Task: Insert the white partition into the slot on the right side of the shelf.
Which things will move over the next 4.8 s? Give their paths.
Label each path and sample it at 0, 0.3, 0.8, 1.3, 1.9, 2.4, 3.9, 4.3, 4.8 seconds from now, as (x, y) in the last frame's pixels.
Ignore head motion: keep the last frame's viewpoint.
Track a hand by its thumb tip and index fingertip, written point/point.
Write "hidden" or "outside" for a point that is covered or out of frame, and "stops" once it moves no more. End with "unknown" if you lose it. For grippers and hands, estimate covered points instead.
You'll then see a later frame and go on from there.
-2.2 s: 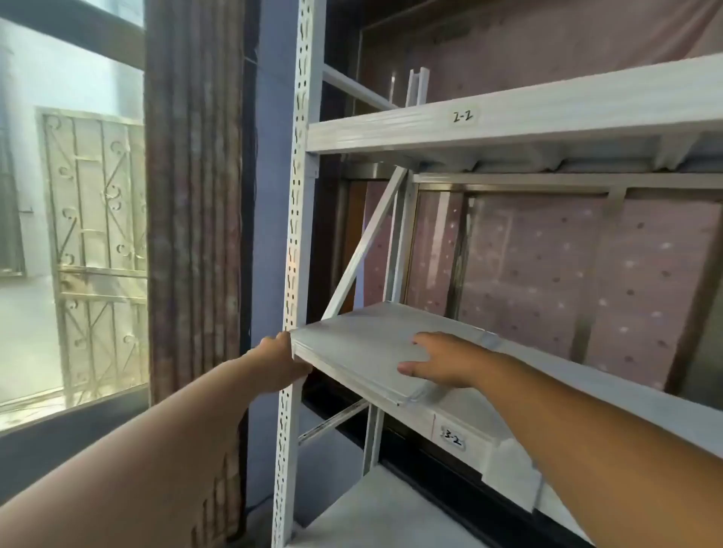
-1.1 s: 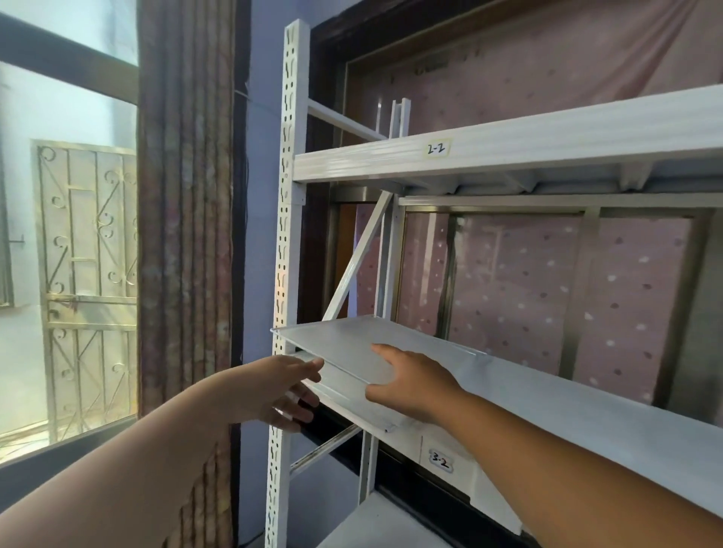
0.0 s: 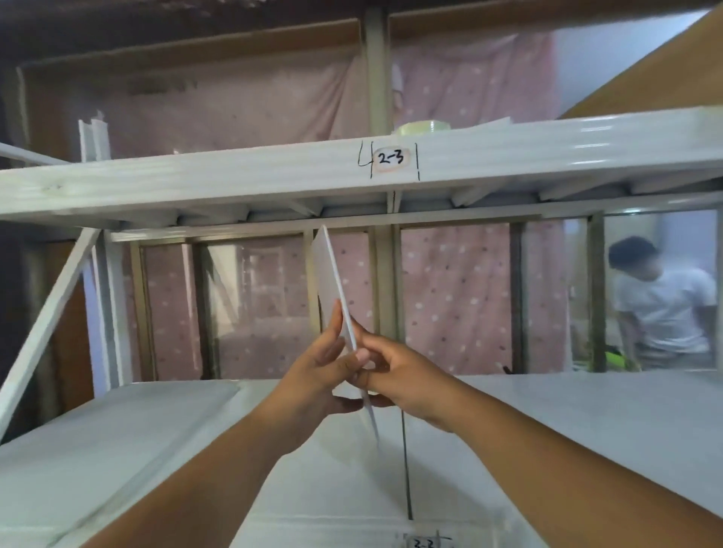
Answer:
white partition panel: (342, 322) (482, 301) outside outside outside outside outside outside outside
left hand: (371, 355)/(351, 303) (529, 336)/(486, 279) outside outside outside outside outside outside outside
right hand: (343, 366)/(340, 312) (489, 349)/(478, 300) outside outside outside outside outside outside outside

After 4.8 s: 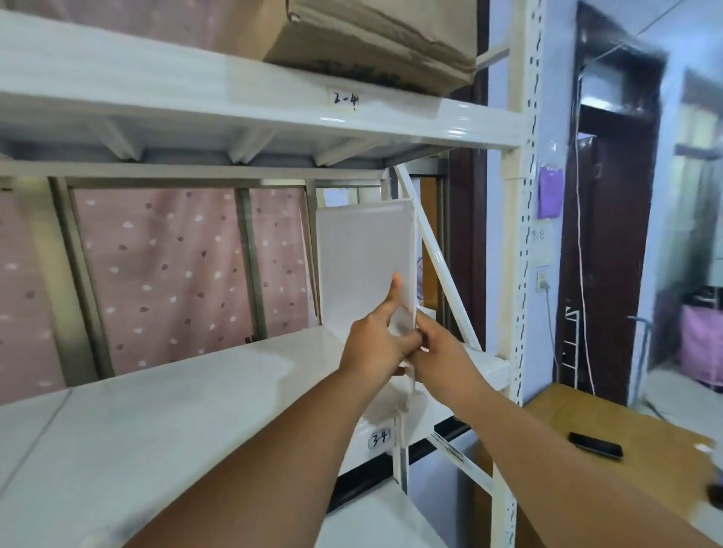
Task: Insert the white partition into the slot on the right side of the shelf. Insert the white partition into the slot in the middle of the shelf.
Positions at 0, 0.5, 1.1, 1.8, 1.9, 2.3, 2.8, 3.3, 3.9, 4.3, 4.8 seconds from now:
white partition panel: (366, 282) (344, 293) stops
white partition panel: hidden hidden hidden hidden hidden hidden hidden hidden outside outside (43, 323)
left hand: (419, 328)/(393, 269) (283, 354)/(271, 300) outside unknown
right hand: (408, 349)/(394, 310) (312, 330)/(315, 289) outside/(13, 343) unknown

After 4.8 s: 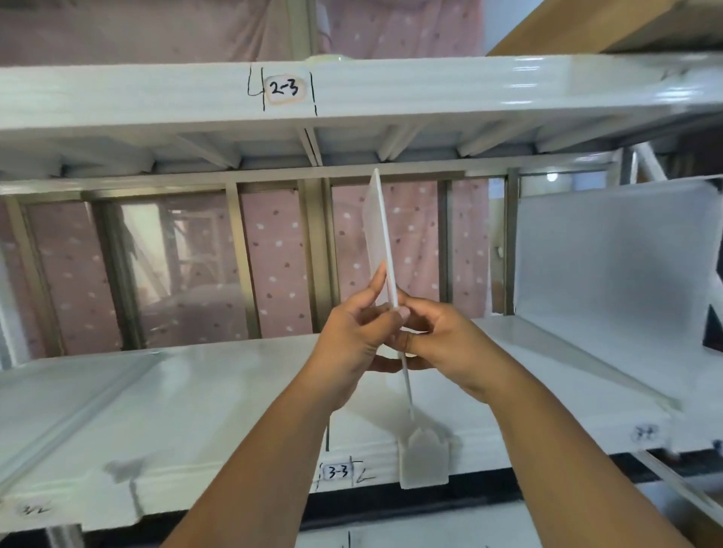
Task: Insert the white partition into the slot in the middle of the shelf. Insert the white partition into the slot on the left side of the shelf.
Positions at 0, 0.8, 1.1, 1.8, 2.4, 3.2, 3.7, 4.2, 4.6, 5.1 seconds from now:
white partition panel: (386, 277) (399, 281) (395, 281) (399, 284) (401, 290) (355, 290) stops
white partition panel: (56, 401) (56, 401) (56, 401) (56, 401) (56, 401) (56, 401) (56, 401) outside outside outside
left hand: (411, 311)/(395, 267) (427, 324)/(411, 273) (420, 332)/(404, 277) (424, 355)/(409, 294) (428, 374)/(420, 305) (86, 412)/(84, 358) outside outside outside outside
right hand: (384, 330)/(375, 293) (402, 338)/(390, 306) (405, 353)/(381, 324) (409, 375)/(396, 358) (412, 373)/(395, 351) (134, 354)/(151, 316) outside outside outside outside

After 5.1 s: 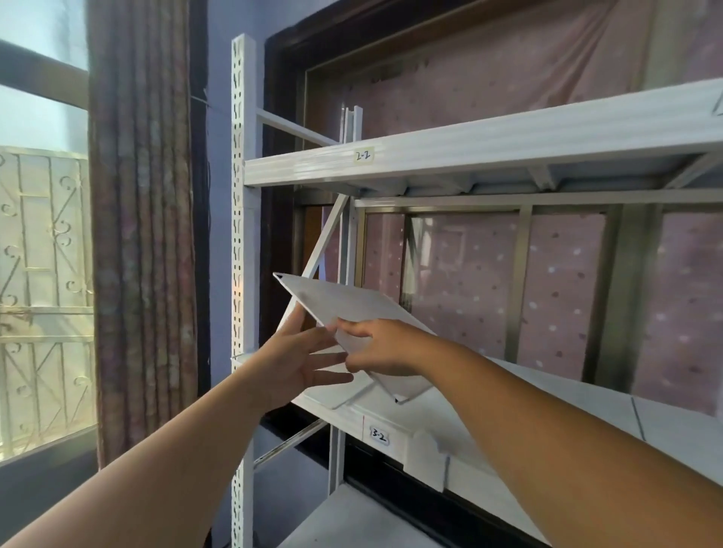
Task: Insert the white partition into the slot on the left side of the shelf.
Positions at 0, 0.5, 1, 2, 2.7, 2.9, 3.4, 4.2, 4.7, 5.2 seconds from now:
white partition panel: (361, 328) (423, 309) (441, 307) (450, 297) (455, 302) (460, 302) (455, 304) (459, 303) (462, 300) (459, 308)
left hand: (344, 333)/(326, 288) (412, 326)/(407, 262) (430, 335)/(423, 268) (444, 326)/(443, 268) (454, 336)/(449, 275) (458, 335)/(451, 273) (450, 336)/(446, 272) (453, 338)/(461, 282) (453, 334)/(451, 285) (451, 341)/(448, 305)
right hand: (344, 361)/(333, 310) (394, 357)/(400, 295) (407, 365)/(423, 303) (414, 365)/(435, 306) (419, 371)/(440, 320) (418, 372)/(443, 321) (421, 387)/(438, 333) (427, 383)/(435, 347) (427, 387)/(431, 352) (426, 400)/(429, 361)

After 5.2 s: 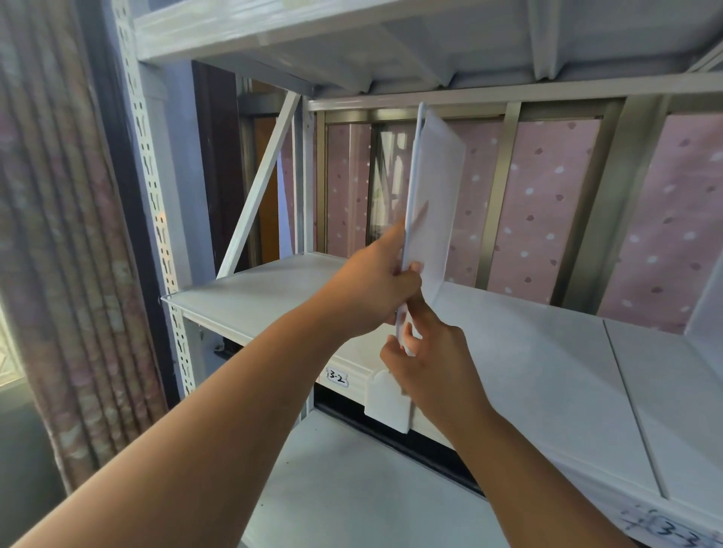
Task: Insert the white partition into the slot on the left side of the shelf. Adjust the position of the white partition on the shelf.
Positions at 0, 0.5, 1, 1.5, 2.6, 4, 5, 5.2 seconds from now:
white partition panel: (430, 226) (444, 226) (446, 228) (445, 235) (411, 225) (365, 219) (395, 234) (395, 234)
white slotted partition holder: (387, 402) (387, 402) (387, 402) (387, 402) (356, 381) (310, 362) (331, 373) (331, 373)
left hand: (419, 268)/(417, 223) (427, 272)/(421, 232) (409, 293)/(423, 263) (386, 437)/(381, 428) (358, 393)/(378, 381) (315, 374)/(336, 365) (653, 496)/outside (631, 484)/outside
right hand: (389, 337)/(393, 292) (387, 341)/(399, 290) (388, 335)/(428, 271) (397, 377)/(414, 345) (367, 385)/(405, 367) (322, 363)/(369, 356) outside outside

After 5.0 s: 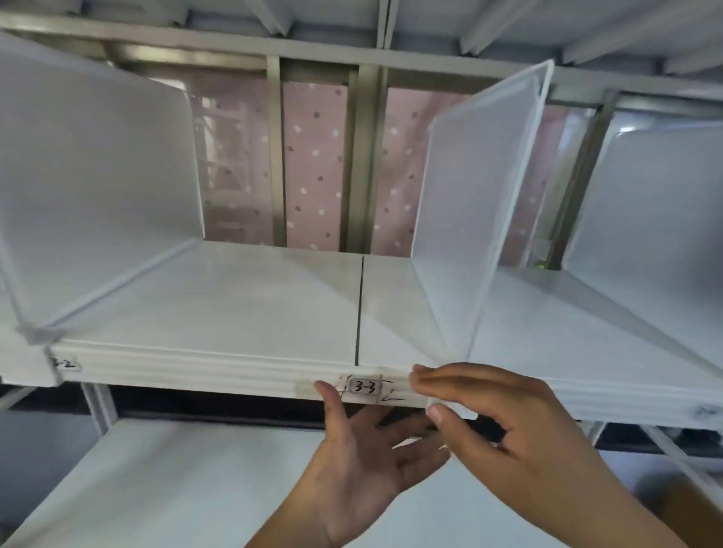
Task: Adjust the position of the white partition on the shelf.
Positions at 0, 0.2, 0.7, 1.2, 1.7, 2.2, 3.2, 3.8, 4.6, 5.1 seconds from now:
white partition panel: (655, 232) (655, 232) (655, 232) (655, 232) (655, 232) (655, 232) (655, 232) outside outside outside
white partition panel: (469, 209) (469, 209) (471, 204) (438, 204) (409, 206) (390, 206) (382, 221) stops
white slotted partition holder: hidden hidden hidden hidden hidden outside outside outside outside (720, 414)
white slotted partition holder: (452, 404) (452, 404) (458, 388) (424, 386) (394, 385) (375, 384) (365, 387) stops
left hand: (340, 365)/(422, 392) (327, 363)/(431, 380) (339, 359)/(452, 369) (333, 367)/(423, 376) (334, 373)/(394, 382) (326, 371)/(367, 388) (684, 390)/(722, 439) outside (699, 396)/(721, 410) (695, 399)/(703, 408)
right hand: (432, 413)/(408, 391) (507, 377)/(495, 361) (472, 398)/(458, 346) (439, 383)/(469, 374) (404, 392)/(475, 380) (388, 378)/(464, 376) outside outside outside outside

